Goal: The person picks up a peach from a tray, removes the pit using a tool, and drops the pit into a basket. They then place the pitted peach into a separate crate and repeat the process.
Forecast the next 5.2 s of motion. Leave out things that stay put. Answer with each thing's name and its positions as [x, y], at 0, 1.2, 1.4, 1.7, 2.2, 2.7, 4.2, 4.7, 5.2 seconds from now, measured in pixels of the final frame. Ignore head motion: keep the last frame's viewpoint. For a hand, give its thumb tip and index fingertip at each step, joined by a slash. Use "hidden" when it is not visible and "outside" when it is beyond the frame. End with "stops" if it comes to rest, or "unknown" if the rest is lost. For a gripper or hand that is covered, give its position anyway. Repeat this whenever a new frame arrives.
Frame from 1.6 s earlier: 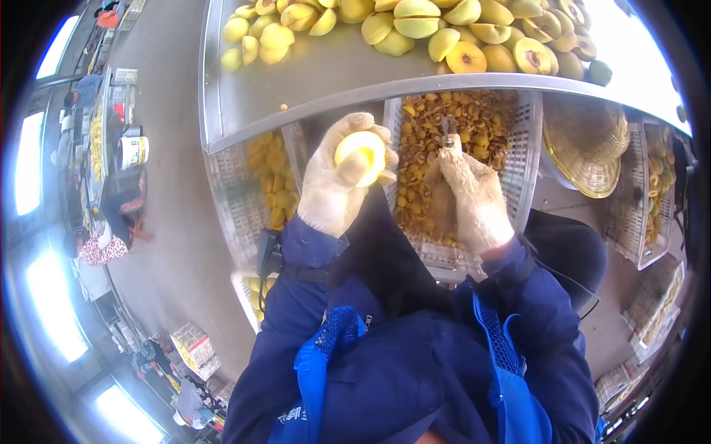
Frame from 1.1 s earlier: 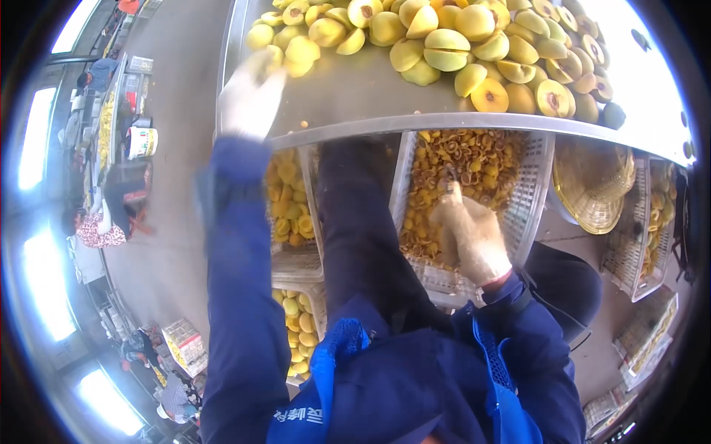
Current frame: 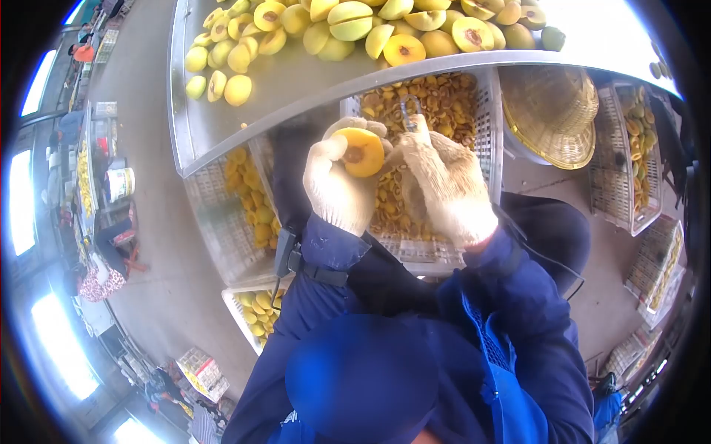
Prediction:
metal loop pitting tool: [412, 117] [373, 172] [377, 182] [405, 176] [404, 143] [400, 149] [371, 153] [367, 156] [367, 163]
orange-fleshed peach half: [359, 152] [362, 153] [365, 162] [338, 149] hidden hidden hidden hidden hidden
yellow peach half: [238, 90] [238, 90] [238, 90] [238, 90] [238, 90] [235, 93] [355, 148] [351, 150] [354, 156]
left hand: [329, 131]/[361, 122] [337, 108]/[377, 142] [359, 121]/[391, 156] [304, 115]/[353, 122] [217, 161]/[215, 144] [229, 83]/[237, 75] [327, 124]/[363, 114] [322, 127]/[363, 116] [329, 132]/[360, 124]
right hand: [404, 135]/[396, 156] [379, 180]/[388, 232] [392, 173]/[376, 208] [420, 176]/[398, 203] [406, 146]/[399, 185] [393, 152]/[393, 179] [374, 168]/[372, 174] [378, 210]/[364, 157] [371, 202]/[357, 162]

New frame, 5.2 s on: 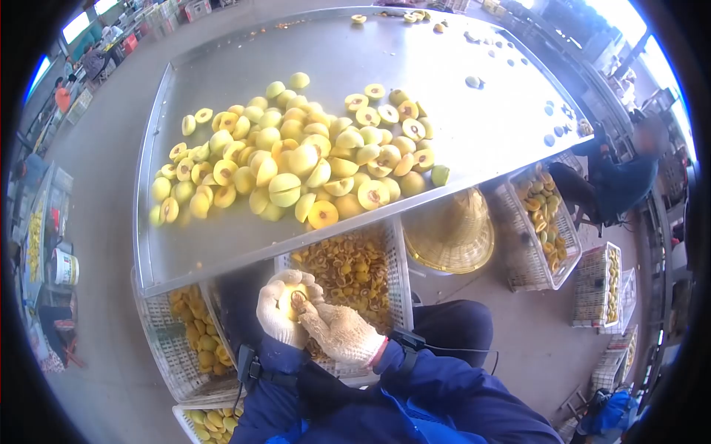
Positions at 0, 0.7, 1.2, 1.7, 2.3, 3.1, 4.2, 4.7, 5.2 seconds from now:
metal loop pitting tool: [300, 303] [303, 309] [313, 305] [313, 316] [316, 294] [324, 289] [321, 287] [311, 294] [318, 301]
yellow peach half: [292, 301] [302, 301] [305, 303] [303, 302] [310, 296] [317, 289] hidden hidden hidden
yellow peach half: [169, 210] [169, 210] [169, 210] [169, 210] [169, 210] [169, 210] [169, 210] [193, 220] [284, 307]
left hand: [273, 283]/[294, 277] [301, 274]/[317, 283] [301, 284]/[318, 290] [295, 276]/[313, 289] [295, 278]/[313, 276] [304, 280]/[318, 276] [169, 262]/[166, 256] [194, 221]/[190, 224] [280, 306]/[286, 286]
right hand: [305, 330]/[293, 303] [312, 306]/[320, 348] [326, 304]/[318, 324] [330, 306]/[314, 323] [309, 309]/[307, 301] [316, 310]/[316, 307] [317, 302]/[322, 305] [311, 309]/[316, 314] [316, 314]/[316, 320]

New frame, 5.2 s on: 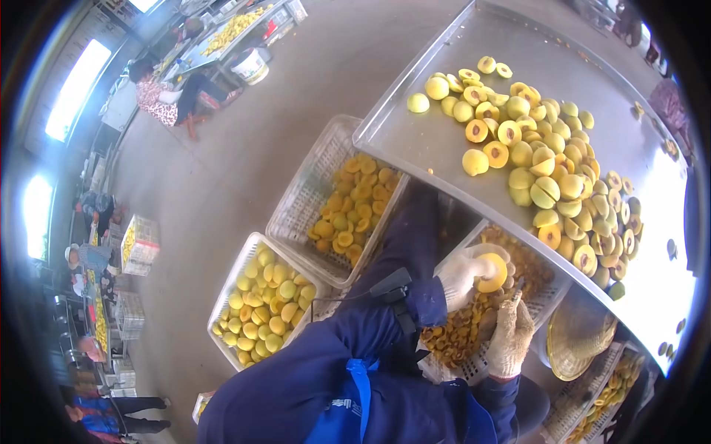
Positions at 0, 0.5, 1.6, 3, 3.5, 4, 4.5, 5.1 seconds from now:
metal loop pitting tool: [518, 293] [497, 282] [494, 288] [513, 267] [504, 272] [507, 276] [498, 294] [489, 283]
yellow peach half: [490, 272] [502, 270] [511, 284] hidden hidden hidden hidden hidden
yellow peach half: [475, 162] [475, 162] [475, 162] [504, 218] [515, 262] [509, 269] [495, 252] [499, 263]
left hand: [494, 270]/[508, 260] [497, 244]/[511, 251] [521, 268]/[515, 287] [492, 199]/[518, 195] [520, 235]/[528, 250] [515, 240]/[520, 264] [495, 209]/[514, 244] [503, 224]/[517, 254]
right hand: [510, 301]/[497, 303] [484, 300]/[486, 300] [500, 294]/[476, 316] [507, 277]/[492, 285] [494, 286]/[489, 296] [513, 288]/[487, 314] [504, 308]/[478, 330] [488, 300]/[489, 312]

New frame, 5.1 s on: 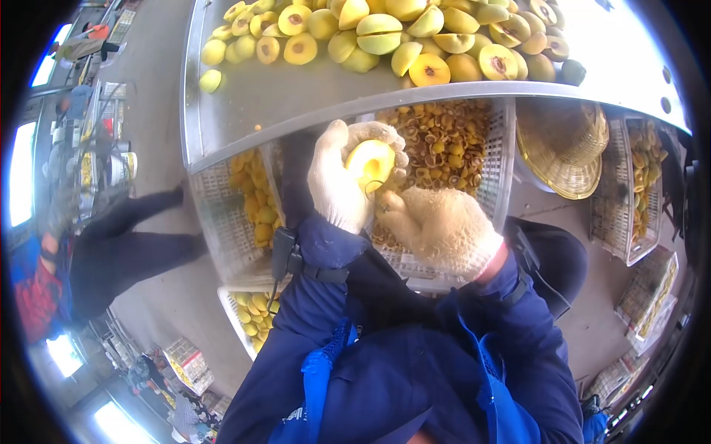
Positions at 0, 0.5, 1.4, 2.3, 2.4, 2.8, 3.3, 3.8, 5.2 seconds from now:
metal loop pitting tool: [380, 193] hidden hidden [408, 181] [403, 185] [410, 182] [382, 183] [413, 175] [413, 192]
greenish peach half: [210, 81] [203, 74] [320, 155] [360, 187] [358, 186] [354, 183] [364, 179] [406, 177] [413, 187]
left hand: [330, 123]/[385, 134] [209, 75]/[198, 66] [313, 136]/[334, 118] [334, 154]/[371, 150] [332, 154]/[367, 147] [321, 144]/[372, 148] [335, 147]/[375, 141] [386, 182]/[409, 147] [398, 173]/[415, 155]
right hand: [391, 217]/[412, 222] [393, 223]/[417, 228] [400, 223]/[414, 227] [416, 191]/[399, 211] [415, 197]/[398, 219] [421, 192]/[402, 213] [393, 212]/[394, 197] [411, 201]/[417, 185] [395, 213]/[406, 201]

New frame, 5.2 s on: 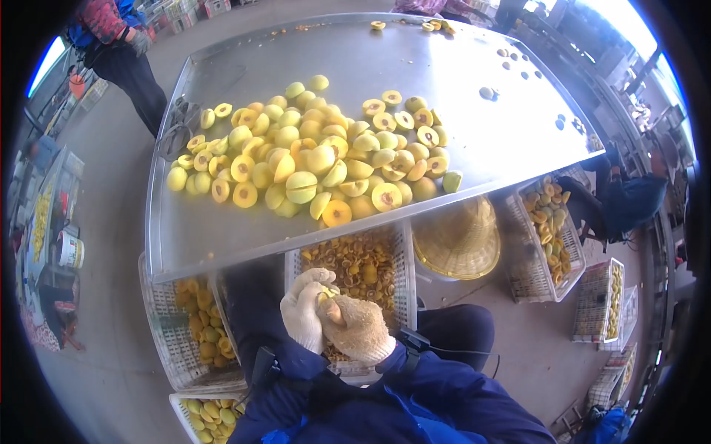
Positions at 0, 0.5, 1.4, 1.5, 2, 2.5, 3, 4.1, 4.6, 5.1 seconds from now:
metal loop pitting tool: [329, 300] [326, 295] [332, 294] [326, 298] [311, 301] [315, 297] stops
greenish peach half: [327, 295] [324, 295] [313, 299] [300, 294] [300, 291] [309, 291] [309, 290] [307, 290] [316, 288] [317, 291]
left hand: [317, 288]/[327, 275] [317, 293]/[327, 280] [300, 285]/[314, 268] [281, 281]/[300, 265] [275, 280]/[293, 259] [287, 280]/[303, 264] [287, 281]/[302, 267] [280, 281]/[298, 268] [298, 284]/[312, 272] [300, 280]/[315, 275]
right hand: [318, 315]/[325, 306] [326, 310]/[334, 305] [321, 316]/[325, 306] [320, 320]/[325, 310] [314, 317]/[321, 317] [314, 314]/[317, 313] [316, 310]/[315, 312] [315, 307]/[312, 309] [317, 306]/[315, 316] [317, 300]/[316, 328]

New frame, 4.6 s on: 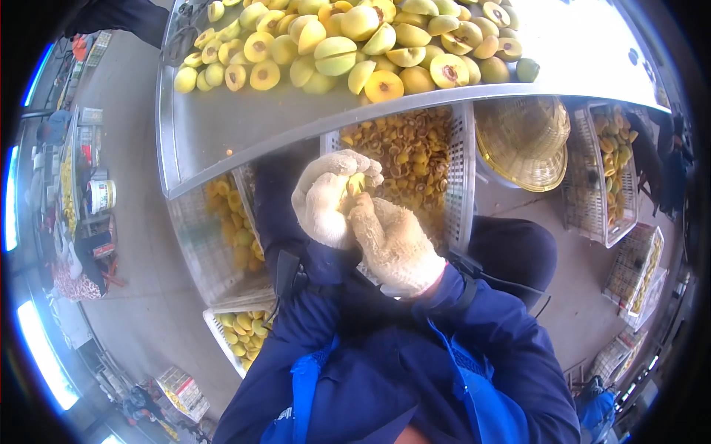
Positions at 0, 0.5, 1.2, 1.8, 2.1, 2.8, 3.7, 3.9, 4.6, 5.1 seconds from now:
metal loop pitting tool: [359, 192] [354, 196] [350, 201] [371, 193] [360, 198] [367, 182] [367, 187] [360, 196] [350, 195] [347, 211]
greenish peach half: [353, 185] [355, 189] [354, 192] [324, 197] [199, 230] hidden hidden hidden hidden hidden
orange-fleshed peach half: [234, 78] [234, 78] [234, 78] [234, 78] [234, 78] [223, 147] [329, 191] [323, 187] [346, 190] [349, 201]
left hand: [328, 181]/[348, 164] [333, 174]/[354, 166] [341, 169]/[367, 168] [312, 167]/[336, 168] [198, 180]/[196, 175] [226, 137]/[227, 117] [302, 166]/[339, 157] [296, 163]/[332, 157] [323, 176]/[353, 164] [356, 166]/[371, 192]
right hand: [355, 211]/[352, 222] [356, 202]/[353, 239] [351, 211]/[345, 252] [373, 198]/[383, 214] [364, 202]/[365, 240] [370, 188]/[365, 223] [363, 207]/[359, 223] [360, 217]/[360, 227] [351, 216]/[351, 218] [356, 224]/[366, 264]

